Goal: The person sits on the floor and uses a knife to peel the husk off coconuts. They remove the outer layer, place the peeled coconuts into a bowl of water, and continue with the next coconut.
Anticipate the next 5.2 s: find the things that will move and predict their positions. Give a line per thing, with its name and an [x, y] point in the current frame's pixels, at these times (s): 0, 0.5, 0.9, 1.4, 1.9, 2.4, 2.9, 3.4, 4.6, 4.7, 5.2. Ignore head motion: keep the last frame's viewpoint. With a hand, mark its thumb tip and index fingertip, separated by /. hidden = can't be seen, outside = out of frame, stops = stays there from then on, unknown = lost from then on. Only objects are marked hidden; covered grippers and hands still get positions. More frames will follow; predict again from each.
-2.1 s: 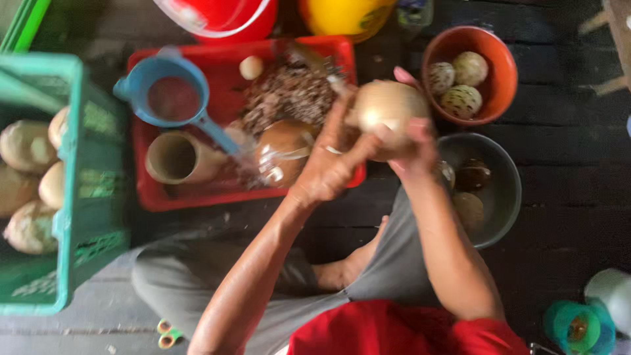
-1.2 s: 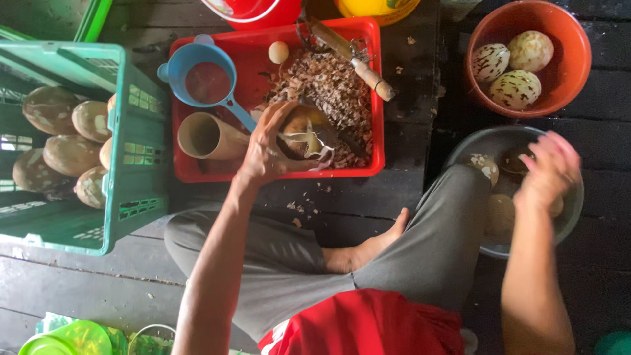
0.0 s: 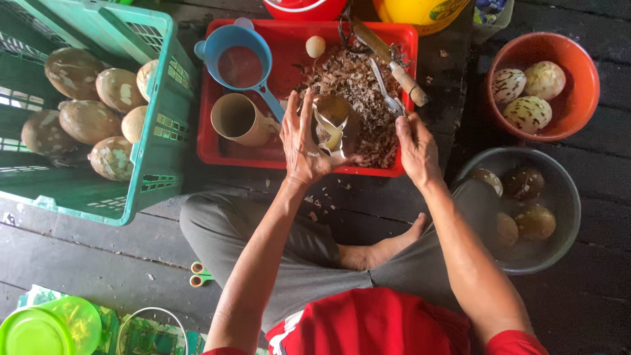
cracked brown coconut: [331, 123] [327, 122] [322, 125] [321, 122] [321, 121] [322, 123] [322, 128] [321, 126] [310, 123] [311, 121] [304, 120]
metal spoon: [385, 93] [346, 96] [339, 99] [342, 87] [294, 91] [319, 98] [327, 103] [327, 104] hidden hidden hidden
left hand: [356, 159]/[307, 91] [358, 151]/[297, 102] [340, 155]/[293, 93] [343, 151]/[292, 93] [341, 151]/[294, 100] [339, 149]/[295, 99] [339, 146]/[290, 100] [339, 145]/[290, 100] [336, 145]/[287, 98] [335, 145]/[286, 98] [329, 143]/[283, 98]
right hand: [401, 120]/[395, 130] [361, 123]/[365, 108] [351, 122]/[347, 109] [354, 105]/[349, 109] [301, 103]/[304, 104] [313, 110]/[308, 104] [327, 115]/[323, 108] [327, 118]/[325, 114] [472, 175]/[474, 166] [506, 201]/[507, 192] [563, 239]/[558, 227]

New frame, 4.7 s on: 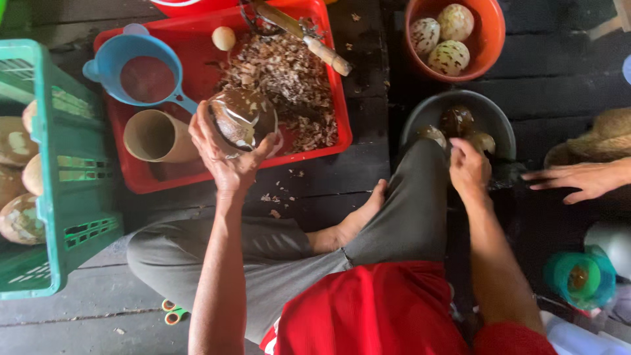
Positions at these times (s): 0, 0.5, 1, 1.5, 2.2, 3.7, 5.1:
black plastic bag: [505, 179] [491, 179] [510, 114] [486, 93] [439, 90] [440, 151] [375, 138]
left hand: [272, 139]/[203, 101] [266, 138]/[199, 102] [268, 136]/[201, 100] [271, 136]/[198, 99] [403, 157]/[387, 123] [392, 188]/[402, 178] [318, 187]/[313, 186]
right hand: [451, 149]/[449, 140] [505, 171]/[499, 161] [572, 98]/[572, 84] [540, 105]/[541, 104] [472, 100]/[454, 91] [465, 218]/[461, 205] [409, 170]/[405, 164]

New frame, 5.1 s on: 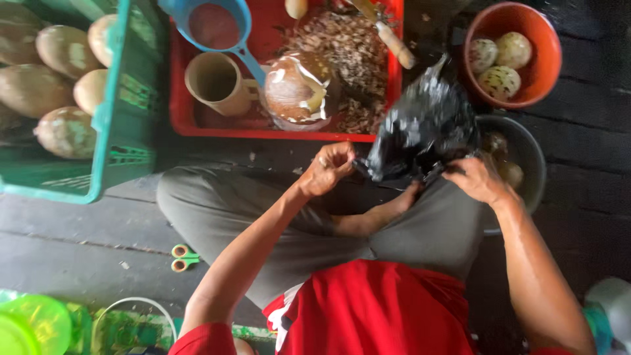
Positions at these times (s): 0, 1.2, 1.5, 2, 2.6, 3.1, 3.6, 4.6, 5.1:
cracked brown coconut: [300, 88] [300, 88] [300, 88] [300, 88] [300, 88] [300, 88] [300, 88] [288, 69] [301, 75]
metal spoon: hidden hidden hidden hidden hidden hidden hidden [363, 74] [322, 37]
black plastic bag: [424, 126] [414, 125] [426, 129] [429, 149] [379, 205] [366, 195] [357, 196] stops
left hand: [356, 167]/[351, 164] [358, 160]/[351, 157] [385, 169]/[378, 163] [373, 163]/[376, 154] [326, 199]/[323, 196] [298, 228]/[319, 200] [274, 175]/[260, 143] [296, 71]/[236, 31] outside/[305, 17]
right hand: [444, 172]/[441, 166] [446, 177]/[455, 184] [435, 196]/[446, 196] [433, 210]/[444, 198] [329, 249]/[327, 245] [306, 266]/[312, 257] [359, 82]/[361, 76] [398, 104]/[387, 92] [368, 96]/[359, 72]

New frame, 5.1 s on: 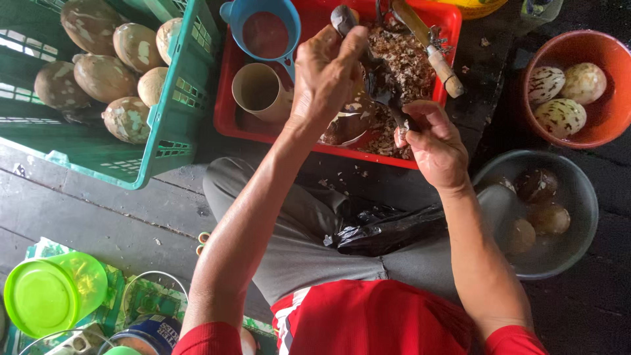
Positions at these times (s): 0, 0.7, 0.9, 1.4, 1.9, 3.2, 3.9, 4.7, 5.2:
cracked brown coconut: [349, 111] [349, 111] [345, 104] [332, 116] [329, 106] [353, 93] [349, 100] [338, 107] [341, 97]
metal spoon: [375, 71] [393, 71] [375, 86] [313, 101] [313, 97] [381, 96] [362, 75] [331, 88] [398, 60]
left hand: [365, 29]/[360, 48] [367, 135]/[317, 58] [366, 135]/[312, 66] [361, 131]/[318, 75] [357, 131]/[315, 75] [364, 116]/[336, 65] [371, 121]/[332, 70] [360, 111]/[336, 72] [368, 116]/[326, 71]
right hand: [413, 135]/[408, 109] [400, 86]/[391, 81] [380, 94]/[374, 95] [325, 101]/[323, 90] [332, 104]/[328, 91] [386, 108]/[377, 107] [376, 83]/[375, 72] [346, 97]/[344, 85] [406, 75]/[407, 66]

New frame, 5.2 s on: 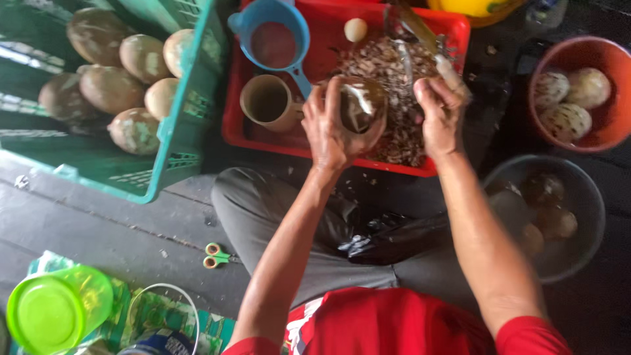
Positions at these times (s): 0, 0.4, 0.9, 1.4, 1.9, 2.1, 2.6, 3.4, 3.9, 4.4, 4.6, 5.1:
cracked brown coconut: [355, 106] [364, 111] [366, 110] [367, 113] [367, 113] [367, 113] [367, 113] [367, 113] [367, 113] [361, 121] [360, 119] [367, 115]
metal spoon: [409, 71] [400, 97] [401, 114] [447, 122] [448, 145] [452, 145] [451, 155] [452, 152] [448, 150] [444, 122] [423, 96] [410, 83]
larger cream coconut sprout ball: hidden hidden hidden [366, 120] hidden hidden hidden [357, 35] stops
dark coconut shell piece: hidden hidden [387, 131] [417, 131] [425, 151] [430, 150] [429, 159] [427, 159] [425, 156] [414, 133] [389, 126] [383, 120]
left hand: [379, 125]/[339, 81] [381, 136]/[343, 88] [384, 139]/[373, 130] [374, 160]/[360, 103] [374, 154]/[378, 141] [365, 134]/[359, 123] [355, 127]/[352, 112] [352, 51]/[351, 7] [339, 168]/[362, 93] [365, 146]/[329, 82] [369, 149]/[326, 78] [395, 144]/[375, 86]
right hand: [417, 86]/[418, 77] [394, 114]/[395, 107] [397, 114]/[396, 108] [445, 119]/[443, 114] [445, 135]/[447, 129] [452, 141]/[454, 133] [450, 148]/[452, 140] [449, 147]/[451, 137] [444, 147]/[447, 138] [440, 119]/[444, 104] [410, 97]/[417, 83] [410, 95]/[404, 94]

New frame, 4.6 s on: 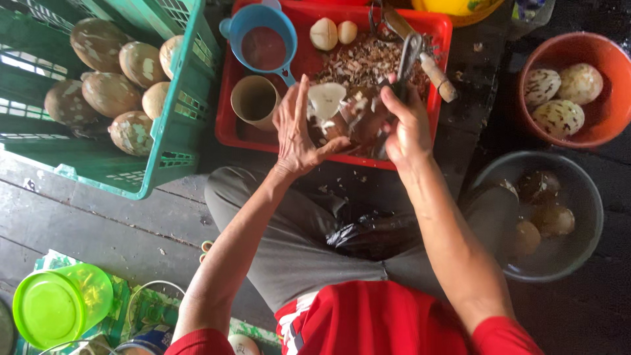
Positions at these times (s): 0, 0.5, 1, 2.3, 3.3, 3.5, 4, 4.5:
cracked brown coconut: [333, 114] [340, 110] [346, 111] [344, 103] [340, 110] stops
metal spoon: [400, 89] [387, 77] [365, 89] [367, 87] [359, 74] [349, 88] [355, 80] [368, 86]
dark coconut shell piece: [369, 120] [362, 115] [360, 119] [354, 112] [357, 116] [355, 120] [353, 112] [350, 111]
left hand: [348, 144]/[302, 75] [375, 139]/[350, 81] [374, 137]/[348, 88] [371, 131]/[348, 92] [370, 136]/[347, 89] [371, 135]/[347, 91] [372, 140]/[347, 89] [371, 132]/[344, 87]
right hand: [387, 91]/[394, 76] [388, 88]/[383, 88] [361, 97]/[362, 92] [372, 98]/[370, 87] [358, 86]/[357, 87] [359, 94]/[360, 94] [360, 106]/[360, 100] [377, 104]/[374, 98]

